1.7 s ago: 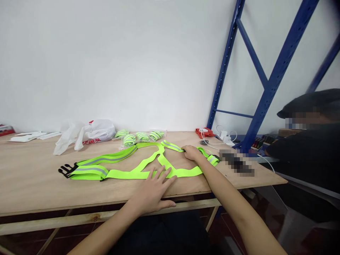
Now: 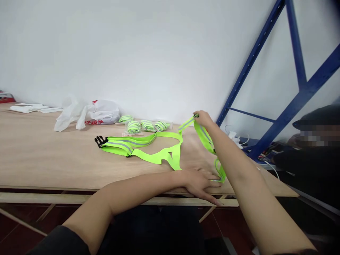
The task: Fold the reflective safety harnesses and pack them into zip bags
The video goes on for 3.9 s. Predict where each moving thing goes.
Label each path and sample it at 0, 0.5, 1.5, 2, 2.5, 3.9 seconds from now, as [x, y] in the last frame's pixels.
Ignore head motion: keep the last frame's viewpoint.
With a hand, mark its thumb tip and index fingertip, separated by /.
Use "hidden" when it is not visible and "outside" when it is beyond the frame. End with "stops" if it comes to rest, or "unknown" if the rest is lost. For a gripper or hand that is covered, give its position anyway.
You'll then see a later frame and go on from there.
left hand: [223, 206]/[225, 184] [224, 198]/[223, 179] [163, 156]/[169, 141] [114, 159]/[115, 152] [111, 160]/[110, 154] [93, 157]/[92, 153]
right hand: [196, 118]/[194, 114] [195, 135]/[195, 135] [218, 166]/[216, 157] [221, 171]/[222, 161] [208, 175]/[205, 174] [210, 176]/[207, 173]

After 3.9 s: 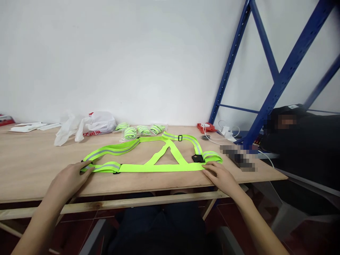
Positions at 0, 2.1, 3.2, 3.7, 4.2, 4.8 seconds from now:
left hand: [93, 165]/[92, 163] [107, 157]/[102, 149] [82, 159]/[71, 166] [151, 160]/[152, 161] [149, 171]/[149, 167] [116, 173]/[120, 161]
right hand: [204, 170]/[202, 169] [209, 158]/[206, 156] [205, 146]/[203, 141] [178, 170]/[176, 158] [208, 171]/[205, 156] [206, 171]/[201, 160]

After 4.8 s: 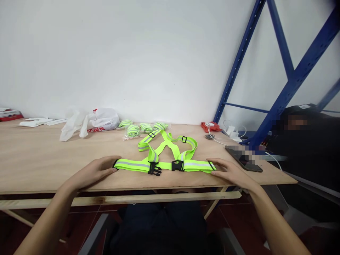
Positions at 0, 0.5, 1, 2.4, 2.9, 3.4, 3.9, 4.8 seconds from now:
left hand: [118, 170]/[122, 158] [117, 156]/[120, 149] [118, 156]/[120, 149] [148, 180]/[150, 167] [159, 169]/[161, 158] [162, 173]/[164, 162] [164, 176]/[165, 166] [128, 180]/[133, 166]
right hand: [209, 171]/[205, 160] [214, 168]/[209, 159] [213, 170]/[206, 160] [194, 176]/[190, 168] [191, 170]/[189, 162] [188, 173]/[186, 164] [183, 175]/[181, 167] [219, 161]/[235, 176]

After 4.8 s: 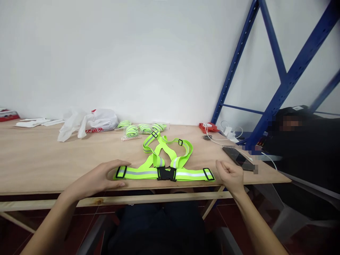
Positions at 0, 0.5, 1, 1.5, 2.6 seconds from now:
left hand: [127, 180]/[132, 166] [122, 172]/[125, 164] [122, 171]/[126, 160] [172, 189]/[178, 177] [191, 212]/[198, 190]
right hand: [216, 160]/[231, 175] [205, 177]/[202, 165] [214, 161]/[223, 175] [182, 141]/[183, 138] [172, 129]/[172, 129]

